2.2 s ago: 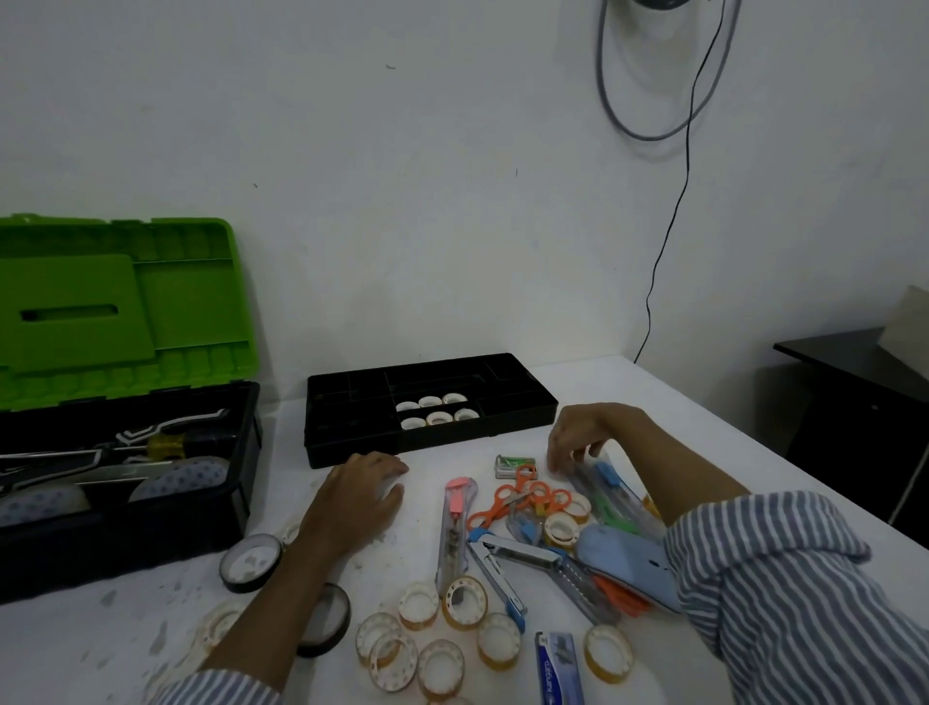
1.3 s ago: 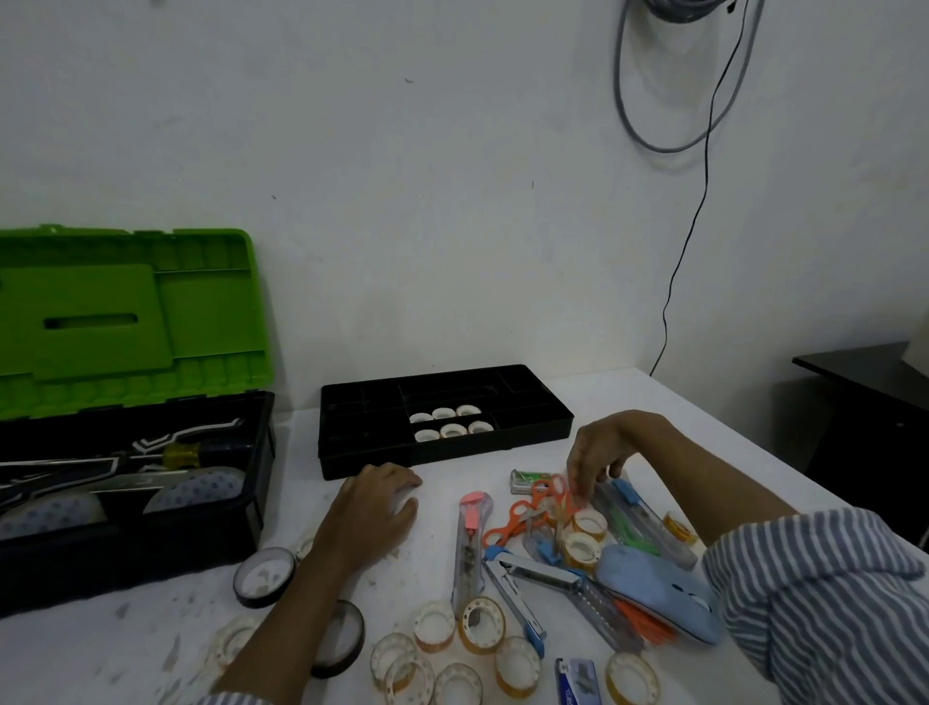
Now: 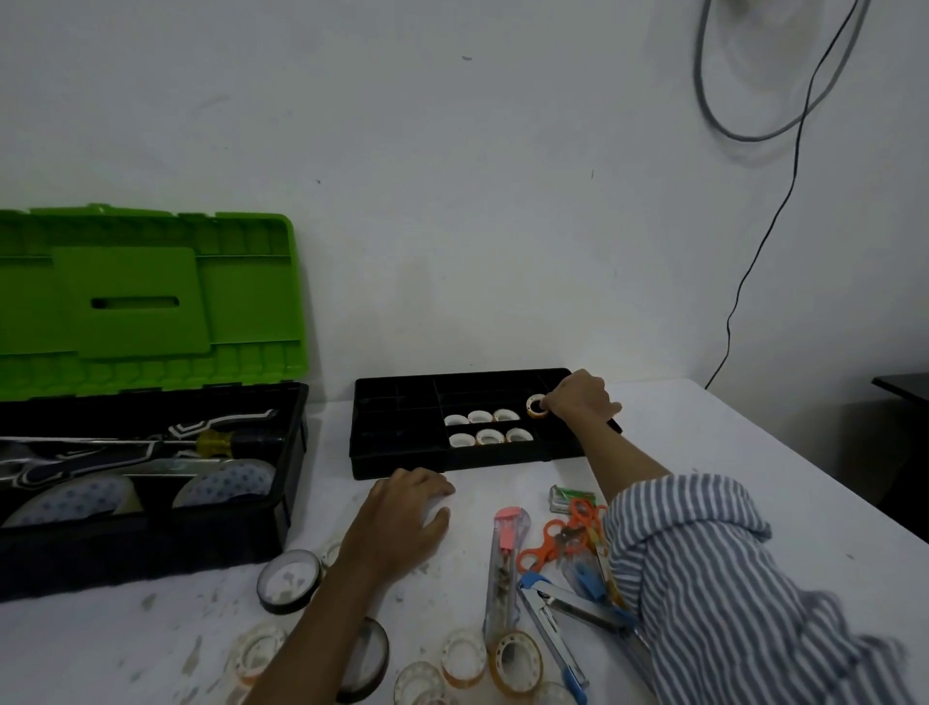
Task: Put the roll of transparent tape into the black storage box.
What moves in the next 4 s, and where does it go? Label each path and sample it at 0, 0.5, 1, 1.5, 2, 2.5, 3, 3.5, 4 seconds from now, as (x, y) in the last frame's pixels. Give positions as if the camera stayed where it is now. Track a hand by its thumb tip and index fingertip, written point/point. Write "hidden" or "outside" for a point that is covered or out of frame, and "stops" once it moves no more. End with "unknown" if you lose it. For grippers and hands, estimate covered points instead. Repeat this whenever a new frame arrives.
small roll of transparent tape: hidden hidden hidden hidden hidden hidden hidden (609, 472) (575, 413)
small orange-handled scissors: (586, 520) (586, 520) (586, 520) (586, 520) (582, 525) (574, 521) (567, 516) (595, 496) (591, 532)
right hand: (547, 405)/(564, 398) (560, 399)/(564, 399) (552, 416)/(555, 420) (633, 529)/(631, 526) (606, 530)/(609, 525) (591, 515)/(589, 504) (586, 526)/(585, 491) (600, 478)/(610, 476) (584, 414)/(583, 406)

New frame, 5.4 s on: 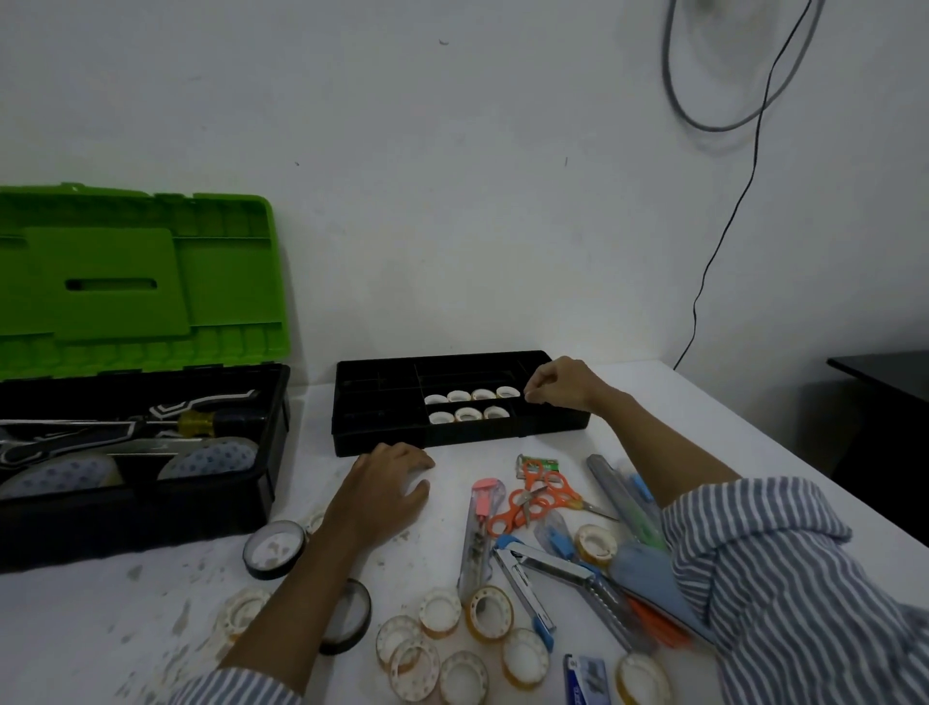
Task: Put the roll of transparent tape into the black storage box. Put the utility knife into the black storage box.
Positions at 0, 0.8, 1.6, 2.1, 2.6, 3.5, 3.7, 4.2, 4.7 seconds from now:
small roll of transparent tape: (595, 542) (595, 547) (536, 396) (522, 413) (522, 413) (522, 413) hidden hidden hidden
small roll of transparent tape: hidden hidden (593, 543) (593, 543) (593, 543) (537, 400) (527, 405) stops
left hand: (425, 479)/(434, 459) (424, 483)/(430, 464) (429, 480)/(435, 459) (432, 481)/(435, 458) (442, 492)/(433, 486) (445, 484)/(451, 472) (444, 484)/(453, 471) (443, 484)/(449, 471) (442, 491)/(447, 473)
right hand: (528, 399)/(525, 398) (594, 532)/(585, 529) (542, 398)/(550, 395) (542, 396)/(538, 403) (552, 451)/(567, 453) (540, 398)/(546, 396) (541, 396)/(549, 393) (549, 384)/(551, 397) (580, 401)/(571, 402)

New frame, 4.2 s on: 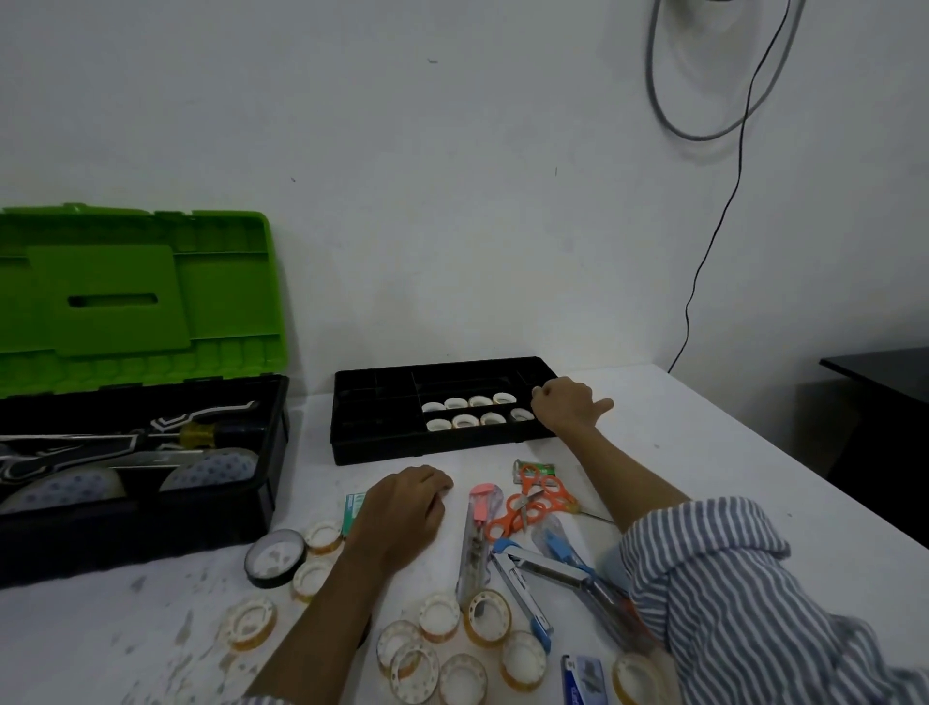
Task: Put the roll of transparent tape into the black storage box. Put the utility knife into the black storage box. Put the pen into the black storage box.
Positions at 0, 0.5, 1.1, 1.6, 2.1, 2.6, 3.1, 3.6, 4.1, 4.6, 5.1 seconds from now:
green utility knife in clear sleeve: (624, 507) (624, 507) (633, 516) (592, 467) (491, 356) (446, 388) (434, 391) hidden hidden hidden hidden
blue utility knife in clear sleeve: (663, 516) (663, 516) (663, 516) (663, 516) (663, 516) (663, 516) (663, 516) (663, 516) (673, 524) (538, 393) (468, 365)
right hand: (544, 390)/(547, 402) (575, 406)/(567, 407) (577, 473)/(616, 457) (568, 410)/(577, 414) (527, 334)/(532, 328) (483, 368)/(490, 359) (448, 379)/(452, 381) (570, 418)/(581, 415) (626, 500)/(644, 478) (544, 365)/(542, 360) (486, 359)/(496, 359)

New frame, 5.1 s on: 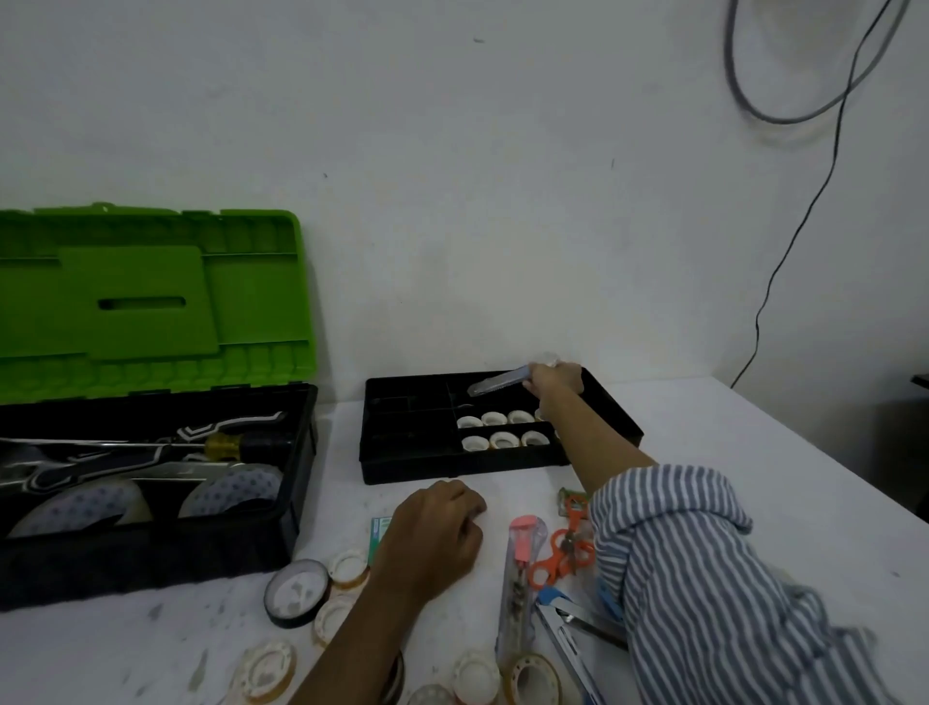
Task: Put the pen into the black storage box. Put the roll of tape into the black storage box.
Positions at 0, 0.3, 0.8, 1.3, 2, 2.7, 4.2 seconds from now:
blue utility knife in clear sleeve: (508, 378) (494, 383) (487, 398) (486, 397) (502, 400) stops
small roll of yellowish tape: hidden hidden hidden hidden hidden (776, 588) (591, 437)
right hand: (527, 370)/(538, 370) (533, 373)/(554, 367) (502, 387)/(525, 403) (504, 384)/(522, 383) (564, 398)/(562, 390) (740, 575)/(760, 538) (587, 417)/(617, 414)

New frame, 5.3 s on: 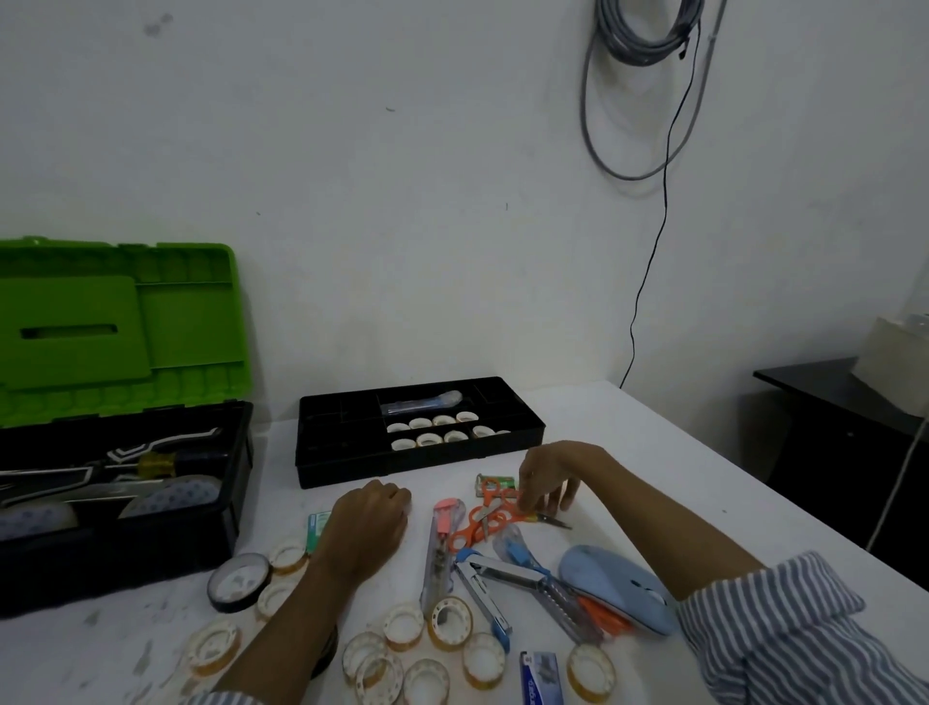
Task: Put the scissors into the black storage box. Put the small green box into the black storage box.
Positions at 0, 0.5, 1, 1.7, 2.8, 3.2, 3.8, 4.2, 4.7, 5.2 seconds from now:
small orange-handled scissors: (521, 510) (502, 439) (381, 390) (360, 405) (356, 404) (357, 404) stops
small green staple box: (495, 486) (495, 486) (495, 486) (495, 486) (495, 486) (495, 486) (495, 486) (495, 485) (506, 431) (496, 388)
left hand: (397, 534)/(398, 528) (391, 511)/(403, 512) (392, 500)/(406, 493) (391, 499)/(405, 494) (391, 501)/(403, 497) (389, 501)/(401, 496) (388, 508)/(401, 498) (385, 511)/(399, 500) (388, 506)/(402, 495) (391, 506)/(405, 497)
right hand: (516, 506)/(528, 504) (504, 442)/(495, 428) (391, 384)/(390, 380) (363, 395)/(376, 382) (336, 404)/(357, 398) (339, 412)/(355, 405) (470, 454)/(469, 457) (516, 503)/(495, 474) (521, 442)/(513, 425) (514, 387)/(500, 376)

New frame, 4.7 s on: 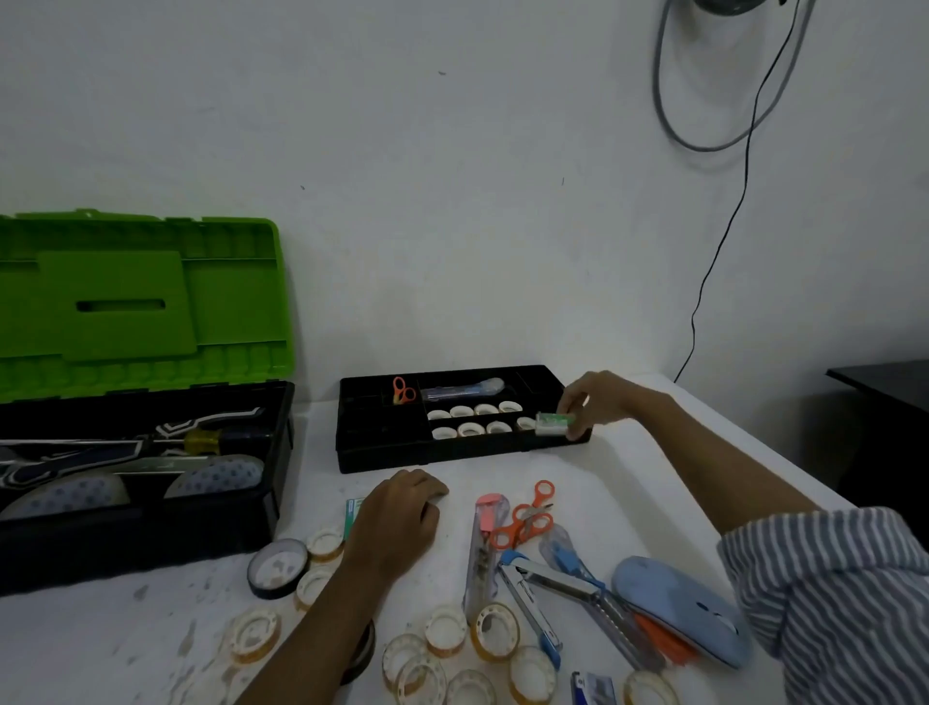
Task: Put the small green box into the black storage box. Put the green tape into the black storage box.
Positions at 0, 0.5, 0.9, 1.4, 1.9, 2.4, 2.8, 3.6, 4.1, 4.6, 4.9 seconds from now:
small green staple box: (553, 424) (541, 377) (539, 389) (544, 390) (549, 391) (549, 391) (549, 391) (549, 391) (549, 391) hidden hidden
small teal-green box: (353, 515) (353, 515) (353, 515) (353, 515) (353, 515) (353, 515) (380, 506) (522, 367) (545, 369) (544, 386) (547, 387)
left hand: (429, 499)/(443, 486) (432, 498)/(446, 489) (431, 498)/(446, 487) (430, 496)/(444, 486) (447, 502)/(445, 500) (388, 485)/(395, 465) (398, 523)/(390, 472) (541, 368)/(536, 367) (543, 385)/(547, 362) (542, 369)/(542, 364) (540, 378)/(531, 388)
right hand: (570, 438)/(560, 418) (561, 378)/(546, 364) (555, 380)/(563, 370) (535, 377)/(549, 391) (565, 386)/(564, 394) (571, 477)/(568, 481) (575, 478)/(571, 483) (575, 461)/(587, 474) stops

